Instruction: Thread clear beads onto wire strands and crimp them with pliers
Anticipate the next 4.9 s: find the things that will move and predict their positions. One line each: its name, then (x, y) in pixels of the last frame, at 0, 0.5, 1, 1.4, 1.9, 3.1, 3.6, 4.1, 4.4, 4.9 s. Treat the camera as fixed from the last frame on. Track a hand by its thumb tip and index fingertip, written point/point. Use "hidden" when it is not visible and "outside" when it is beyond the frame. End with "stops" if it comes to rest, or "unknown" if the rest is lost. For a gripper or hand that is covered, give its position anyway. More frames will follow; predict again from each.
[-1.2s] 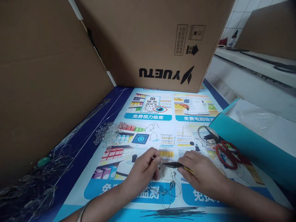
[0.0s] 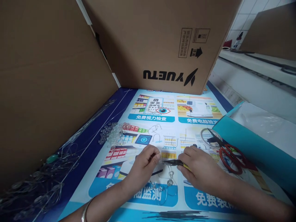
right hand: (181, 166)/(183, 165) (178, 163)/(180, 162) (182, 163)/(182, 161) (180, 164)/(181, 160) (178, 163)/(178, 159) stops

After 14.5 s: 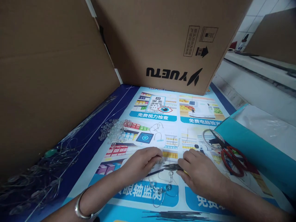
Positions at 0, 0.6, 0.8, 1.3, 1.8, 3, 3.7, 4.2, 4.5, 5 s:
yellow-handled needle-nose pliers: (179, 167) (178, 168) (178, 168) (178, 166) (180, 164) (181, 160) (181, 156) (179, 161) (180, 160) (186, 172)
wire strand with clear beads: (161, 179) (161, 180) (160, 180) (159, 180) (161, 179) (157, 175) (163, 182) stops
left hand: (160, 157)/(163, 159) (156, 154)/(160, 154) (156, 154)/(159, 154) (156, 153)/(159, 156) (155, 155)/(158, 159) (151, 152)/(153, 155) (151, 153)/(153, 150) (155, 182)/(163, 157) (155, 185)/(162, 157) (154, 185)/(162, 156)
right hand: (179, 171)/(182, 169) (179, 172)/(181, 170) (179, 171)/(182, 170) (179, 170)/(182, 168) (181, 168)/(183, 166) (181, 164)/(180, 160) (183, 161)/(180, 155) (181, 164)/(177, 156) (184, 162)/(179, 154) (188, 177)/(189, 178)

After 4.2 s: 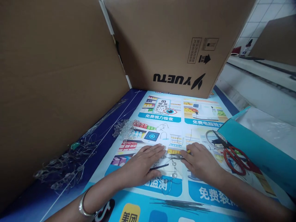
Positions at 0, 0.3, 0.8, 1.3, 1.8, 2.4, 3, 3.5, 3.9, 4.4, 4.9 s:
yellow-handled needle-nose pliers: (183, 157) (184, 156) (188, 166) (185, 169) (187, 168) (185, 171) (182, 174) (182, 174) (186, 174) (187, 175) (183, 173)
left hand: (161, 173)/(168, 152) (161, 175)/(167, 152) (160, 175)/(167, 151) (161, 176)/(169, 154) (162, 175)/(169, 155) (164, 176)/(169, 154) (164, 176)/(168, 154) (162, 178)/(168, 155) (163, 178)/(168, 154) stops
right hand: (184, 160)/(181, 153) (187, 158)/(182, 151) (190, 170)/(191, 172) (194, 177)/(189, 173) (196, 174)/(190, 169) (194, 175)/(187, 170) (190, 179)/(184, 171) (190, 179)/(186, 176) (191, 178)/(187, 170) (194, 179)/(187, 170) (190, 178)/(187, 173)

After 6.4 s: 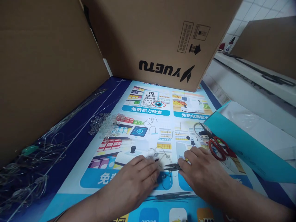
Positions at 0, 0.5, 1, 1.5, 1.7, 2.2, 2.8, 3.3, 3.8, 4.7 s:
yellow-handled needle-nose pliers: (179, 167) (175, 165) (173, 162) (173, 164) (173, 165) (179, 158) (185, 153) (185, 155) (184, 156) (176, 149)
wire strand with clear beads: (162, 167) (160, 168) (160, 168) (161, 166) (160, 165) (163, 163) (164, 161) (165, 162) (164, 162) (163, 158)
left hand: (154, 182)/(163, 173) (154, 185)/(162, 176) (154, 184)/(162, 177) (155, 182)/(162, 176) (156, 183)/(162, 178) (154, 177)/(161, 175) (152, 173)/(161, 172) (153, 174)/(163, 172) (154, 175)/(163, 173) (152, 170)/(162, 167)
right hand: (184, 168)/(182, 166) (177, 167)/(179, 166) (172, 165)/(177, 166) (174, 168)/(172, 163) (173, 169)/(171, 164) (179, 160)/(181, 164) (186, 154)/(187, 156) (187, 158)/(185, 152) (186, 160)/(184, 155) (178, 152)/(178, 148)

